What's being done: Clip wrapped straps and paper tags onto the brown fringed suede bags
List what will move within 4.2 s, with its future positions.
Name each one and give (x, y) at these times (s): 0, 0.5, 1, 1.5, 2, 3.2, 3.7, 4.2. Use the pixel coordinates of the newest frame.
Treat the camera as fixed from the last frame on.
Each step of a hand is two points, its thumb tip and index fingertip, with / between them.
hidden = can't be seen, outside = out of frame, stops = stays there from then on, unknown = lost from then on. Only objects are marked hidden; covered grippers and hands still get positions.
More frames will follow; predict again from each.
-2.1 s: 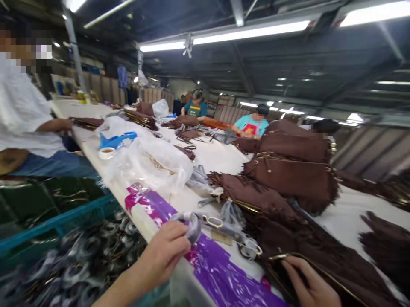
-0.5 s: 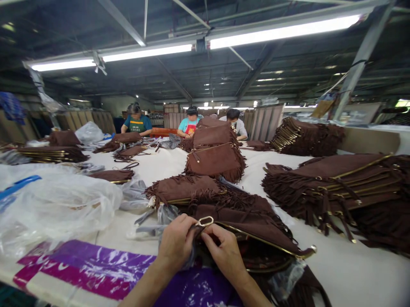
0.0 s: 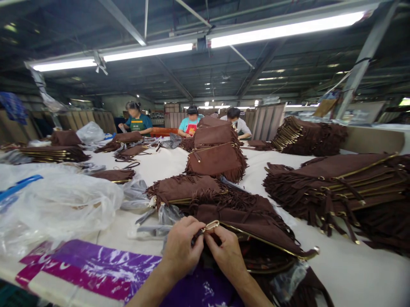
coiled plastic-wrapped strap with gold clasp: (190, 246) (185, 251) (192, 255) (193, 254) (192, 257) (183, 256) (185, 259) (183, 297)
brown fringed suede bag: (251, 230) (252, 230) (255, 228) (252, 224) (252, 226) (248, 230) (245, 231) (244, 241)
left hand: (200, 233)/(208, 231) (197, 209)/(195, 222) (225, 227)/(225, 238) (215, 216)/(212, 226) (212, 215)/(208, 218) (211, 224)/(210, 236) (207, 220)/(206, 230) (194, 252)/(196, 256)
right hand: (206, 232)/(203, 239) (216, 226)/(214, 233) (223, 204)/(222, 212) (222, 206)/(219, 205) (217, 210)/(215, 215) (215, 219)/(212, 229) (217, 231)/(211, 222) (216, 270)/(214, 264)

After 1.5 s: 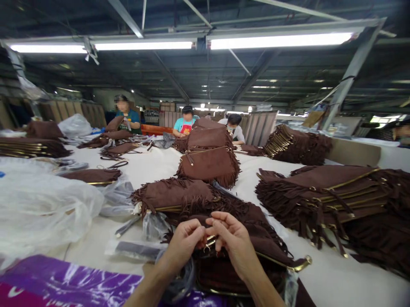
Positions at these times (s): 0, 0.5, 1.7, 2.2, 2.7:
coiled plastic-wrapped strap with gold clasp: (179, 277) (177, 280) (167, 278) (168, 283) outside
brown fringed suede bag: (247, 241) (246, 243) (241, 247) (238, 249) (236, 261)
left hand: (206, 230)/(202, 242) (202, 228)/(198, 231) (201, 237)/(200, 253) (196, 234)/(195, 246) (180, 272)/(181, 278)
right hand: (214, 219)/(211, 217) (209, 223)/(206, 228) (206, 233)/(202, 245) (207, 248)/(202, 236) (204, 298)/(203, 289)

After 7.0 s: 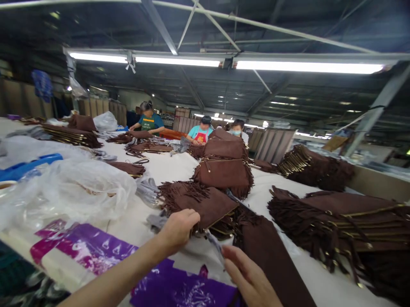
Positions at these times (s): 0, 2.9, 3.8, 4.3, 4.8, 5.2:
brown fringed suede bag: (272, 260) (272, 260) (272, 260) (272, 260) (223, 255) (221, 255)
brown paper tag with string: hidden (86, 196) (93, 214) outside outside outside
left hand: (190, 223)/(195, 227) (93, 195)/(95, 193) (114, 200)/(122, 197) (174, 245)/(185, 251) (167, 282)/(172, 276) (149, 265)/(158, 269)

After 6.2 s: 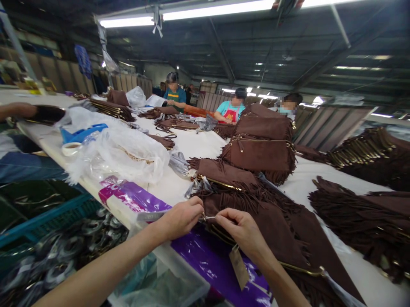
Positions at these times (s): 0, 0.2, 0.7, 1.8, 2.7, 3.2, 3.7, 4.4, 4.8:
brown paper tag with string: (239, 267) (243, 267) (245, 257) (229, 252) (223, 251) (212, 234) (202, 221) (198, 228) (195, 233)
left hand: (200, 214)/(202, 220) (200, 214)/(202, 220) (202, 212)/(205, 217) (195, 200)/(192, 209) (197, 216)/(195, 226) unknown
right hand: (218, 217)/(216, 226) (218, 217)/(217, 227) (210, 215)/(209, 223) (203, 212)/(202, 219) (201, 210)/(202, 222) unknown

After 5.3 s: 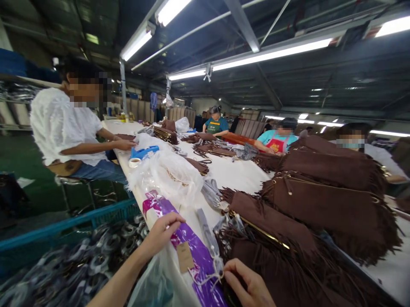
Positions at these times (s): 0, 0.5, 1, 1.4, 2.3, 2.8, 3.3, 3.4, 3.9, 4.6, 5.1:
brown fringed suede bag: (282, 281) (282, 281) (282, 281) (282, 281) (282, 281) (282, 281) outside outside outside (285, 283) (283, 286)
left hand: (179, 224)/(185, 224) (168, 194)/(179, 188) (171, 196)/(177, 198) (172, 195)/(175, 200) (193, 227)/(200, 223) outside outside outside (276, 258)/(269, 269) (266, 248)/(260, 257) (263, 246)/(261, 258)
right hand: (223, 270)/(224, 282) (205, 246)/(205, 256) (187, 209)/(186, 209) (186, 209)/(188, 212) outside outside unknown

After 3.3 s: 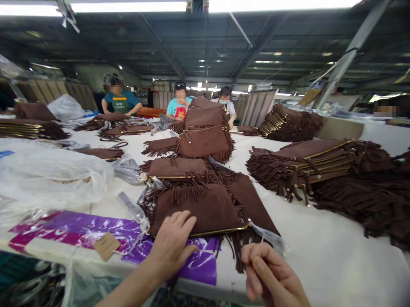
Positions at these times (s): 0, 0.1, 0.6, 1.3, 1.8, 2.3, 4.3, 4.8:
brown fringed suede bag: (195, 211) (197, 208) (194, 209) (186, 202) (185, 205) (186, 206) hidden hidden
left hand: (196, 244)/(199, 229) (188, 230)/(188, 227) (181, 192)/(179, 201) (176, 190)/(175, 198) (176, 190)/(176, 199) (176, 191)/(177, 199) outside outside
right hand: (255, 254)/(248, 264) (253, 252)/(247, 262) (205, 222)/(205, 232) (178, 215)/(175, 222) (185, 215)/(182, 223) (178, 216)/(177, 222) unknown

